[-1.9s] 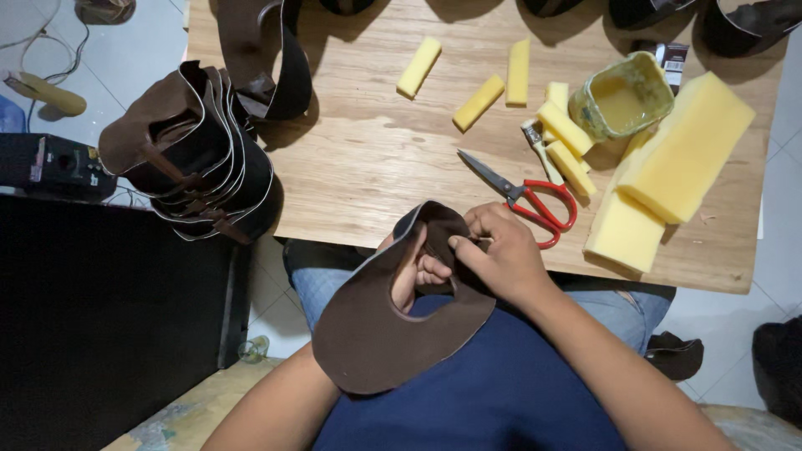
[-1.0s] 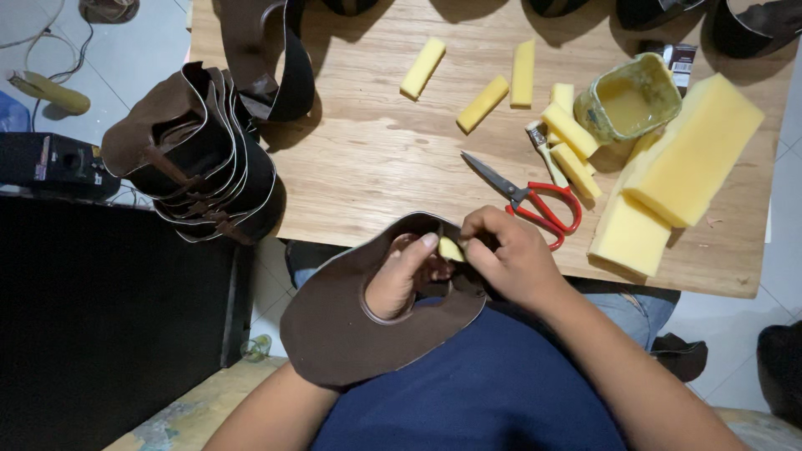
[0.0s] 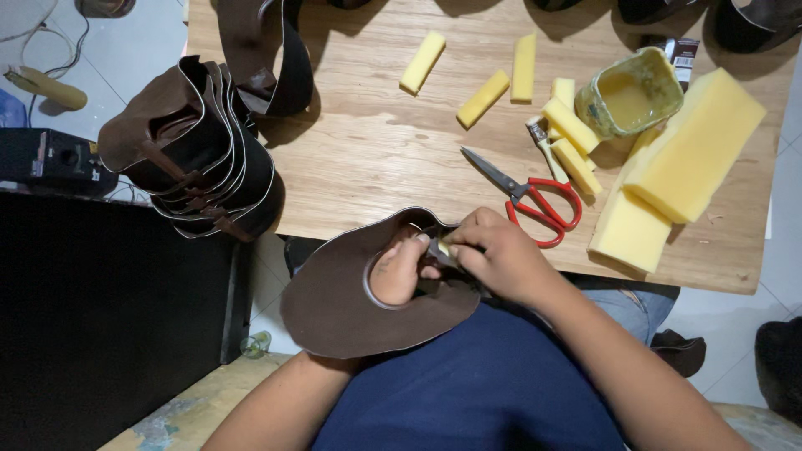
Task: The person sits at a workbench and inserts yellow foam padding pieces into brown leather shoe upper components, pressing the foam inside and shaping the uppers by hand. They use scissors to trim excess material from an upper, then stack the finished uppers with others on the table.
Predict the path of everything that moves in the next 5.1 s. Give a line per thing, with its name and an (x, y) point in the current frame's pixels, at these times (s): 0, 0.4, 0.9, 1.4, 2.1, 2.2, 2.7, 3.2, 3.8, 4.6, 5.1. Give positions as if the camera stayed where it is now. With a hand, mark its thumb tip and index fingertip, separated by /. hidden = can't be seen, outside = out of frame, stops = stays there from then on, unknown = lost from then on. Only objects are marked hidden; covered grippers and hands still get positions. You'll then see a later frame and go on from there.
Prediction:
brown leather shoe upper: (373, 288) (359, 204) (321, 283) (310, 264) (328, 236) (340, 225) (337, 225) (345, 205) (359, 190) stops
red-handled scissors: (521, 192) (521, 192) (520, 194) (485, 272) (453, 247) (454, 245) (448, 248) (463, 229) (476, 214) (471, 216) (475, 208)
yellow foam padding piece: (445, 248) (425, 235) (407, 257) (394, 243) hidden hidden hidden (416, 203) (428, 195) (427, 195) (428, 188)
left hand: (423, 235)/(439, 240) (411, 223)/(409, 219) (390, 238)/(394, 217) (377, 223)/(386, 219) (376, 205)/(383, 209) (362, 205)/(368, 198) (358, 234)/(345, 233) (393, 194)/(393, 181) (420, 179)/(414, 162) (417, 178)/(420, 164) (419, 174)/(419, 172)
right hand: (458, 251)/(452, 239) (481, 237)/(467, 229) (529, 222)/(545, 208) (504, 302)/(507, 266) (466, 270)/(480, 248) (466, 268)/(479, 245) (458, 274)/(473, 249) (472, 254)/(485, 228) (484, 237)/(499, 215) (478, 239)/(493, 219) (482, 232)/(498, 215)

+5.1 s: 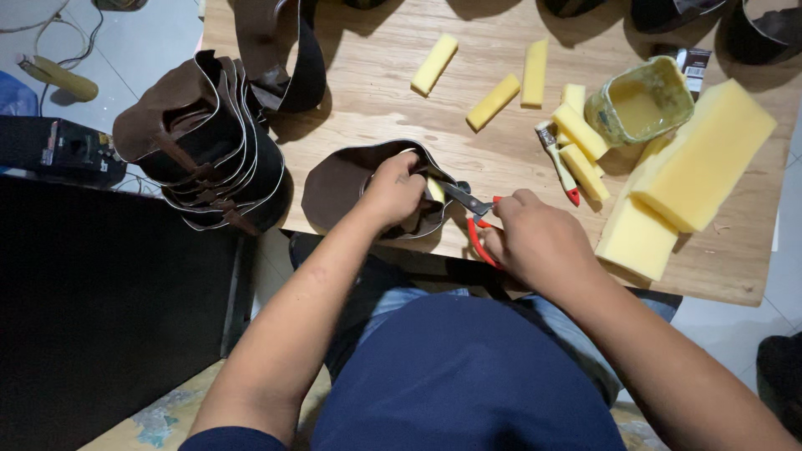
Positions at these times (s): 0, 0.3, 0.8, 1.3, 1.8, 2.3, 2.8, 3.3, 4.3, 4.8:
brown leather shoe upper: (370, 189) (370, 190) (375, 196) (377, 196) (376, 195) (378, 197) (375, 196) (375, 198) (391, 217) (452, 283)
red-handled scissors: (481, 210) (477, 210) (487, 227) (478, 226) (478, 218) (484, 223) (490, 227) (476, 229) (518, 192) (518, 192)
yellow foam padding piece: (435, 189) (436, 190) (440, 186) (440, 190) (440, 188) (440, 189) (440, 188) (437, 184) (461, 207) hidden
left hand: (427, 175)/(426, 173) (429, 175)/(427, 173) (432, 177)/(427, 177) (432, 180)/(427, 180) (431, 181)/(426, 184) (433, 181)/(426, 183) (433, 182)/(430, 178) (435, 183)/(427, 180) (459, 202)/(462, 195) (330, 211)/(322, 165)
right hand: (487, 234)/(504, 218) (482, 235)/(499, 218) (498, 242)/(509, 237) (500, 240)/(497, 237) (499, 234)/(499, 235) (503, 241)/(503, 241) (506, 247)/(508, 239) (488, 246)/(498, 242) (469, 198)/(465, 188) (488, 213)/(477, 210)

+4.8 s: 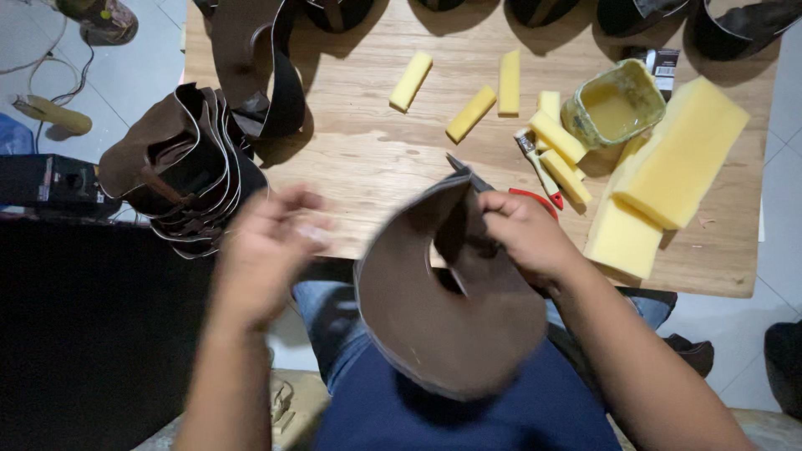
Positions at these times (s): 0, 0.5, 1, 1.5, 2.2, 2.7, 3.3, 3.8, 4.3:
brown leather shoe upper: (445, 294) (447, 358) (420, 344) (422, 347) (423, 347) (422, 354) (421, 355) (419, 350) (416, 344)
left hand: (316, 232)/(307, 188) (426, 257)/(434, 232) (410, 247)/(424, 237) (430, 252)/(428, 238) (430, 259)/(436, 246) (425, 265)/(434, 244) (412, 250)/(430, 241) (410, 250)/(422, 239) (421, 245)/(427, 243)
right hand: (475, 222)/(464, 220) (442, 279)/(448, 257) (445, 260)/(468, 255) (446, 260)/(473, 247) (450, 261)/(455, 240) (443, 291)/(440, 275) (440, 308)/(435, 284) (440, 318)/(431, 285) (447, 281)/(454, 269)

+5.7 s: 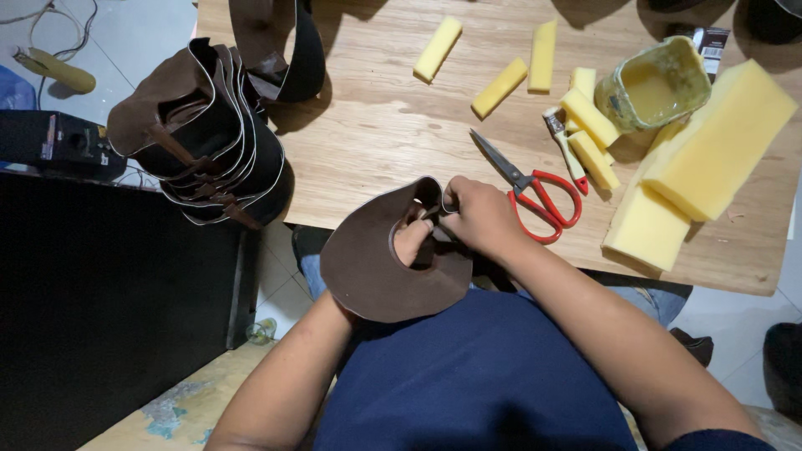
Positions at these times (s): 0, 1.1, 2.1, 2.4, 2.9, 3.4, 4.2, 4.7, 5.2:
brown leather shoe upper: (396, 254) (435, 259) (433, 291) (422, 314) (430, 303) (465, 301) (392, 267) (421, 303) (470, 310)
left hand: (429, 232)/(428, 226) (430, 227)/(436, 230) (418, 214)/(413, 219) (415, 223)/(412, 220) (425, 225)/(425, 219) (431, 237)/(432, 224) (426, 231)/(426, 221) (432, 224)/(433, 218) (432, 230)/(429, 224)
right hand: (442, 214)/(448, 198) (456, 226)/(446, 221) (447, 230)/(457, 224) (437, 249)/(440, 240) (442, 246)/(459, 236) (443, 250)/(455, 240) (444, 240)/(454, 228) (447, 227)/(458, 217) (451, 237)/(456, 227)

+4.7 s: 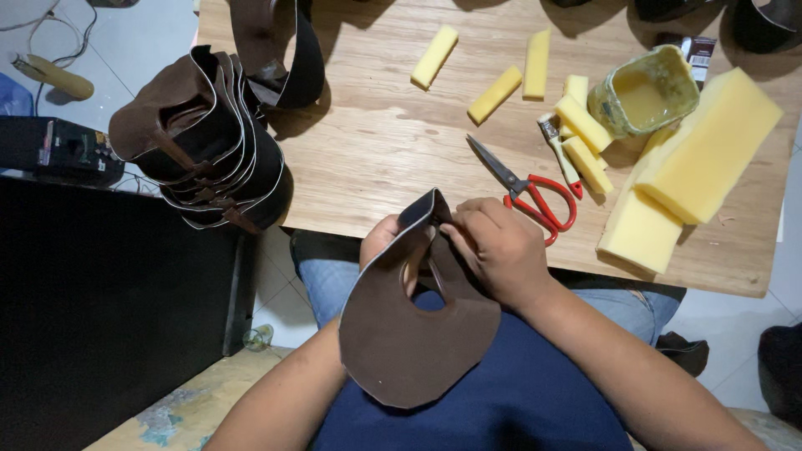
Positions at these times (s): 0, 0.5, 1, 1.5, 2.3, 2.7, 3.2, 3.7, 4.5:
brown leather shoe upper: (420, 307) (468, 314) (397, 315) (465, 312) (419, 298) (426, 309) (378, 283) (426, 327) (432, 326)
left hand: (430, 228)/(431, 223) (430, 235)/(427, 229) (427, 231)/(427, 219) (435, 241)/(434, 219) (425, 255)/(437, 244) (432, 232)/(441, 228) (444, 252)/(452, 228) (437, 236)/(433, 225) (440, 234)/(436, 211)
right hand: (445, 231)/(456, 221) (449, 241)/(454, 231) (442, 247)/(448, 233) (448, 239)/(444, 230) (442, 238)/(466, 235) (450, 233)/(460, 234) (454, 230)/(456, 225) (458, 246)/(469, 221) (462, 243)/(475, 234)

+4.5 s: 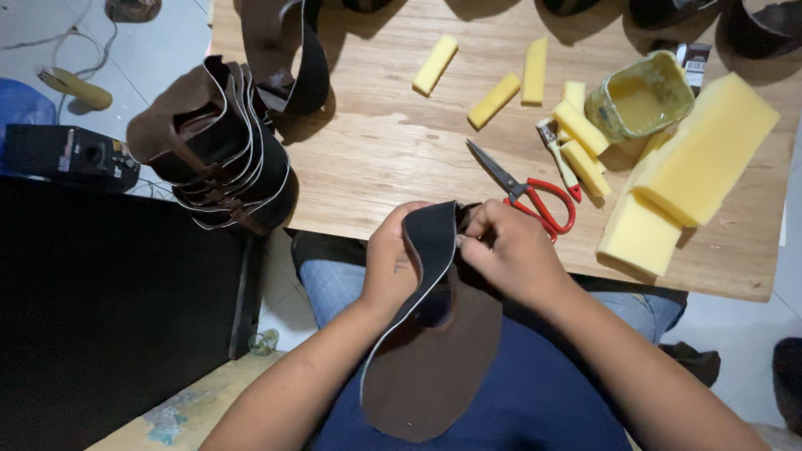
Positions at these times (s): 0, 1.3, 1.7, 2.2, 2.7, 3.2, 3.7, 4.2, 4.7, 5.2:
brown leather shoe upper: (432, 326) (477, 232) (565, 167) (513, 129) (526, 161) (577, 188) (405, 250) (409, 316) (439, 330) (442, 337)
left hand: (441, 235)/(437, 213) (461, 240)/(463, 225) (492, 202)/(487, 161) (454, 180)/(455, 164) (451, 186)/(442, 190) (446, 255)/(458, 209) (448, 234)/(466, 216) (444, 244)/(443, 224) (431, 224)/(441, 234) (433, 225)/(433, 222)
right hand: (462, 244)/(475, 236) (480, 227)/(474, 225) (518, 173)/(517, 173) (518, 174)/(509, 179) (496, 188)/(491, 175) (513, 198)/(515, 194) (469, 232)/(466, 219) (465, 234)/(470, 214) (450, 250)/(462, 233) (443, 244)/(461, 232)

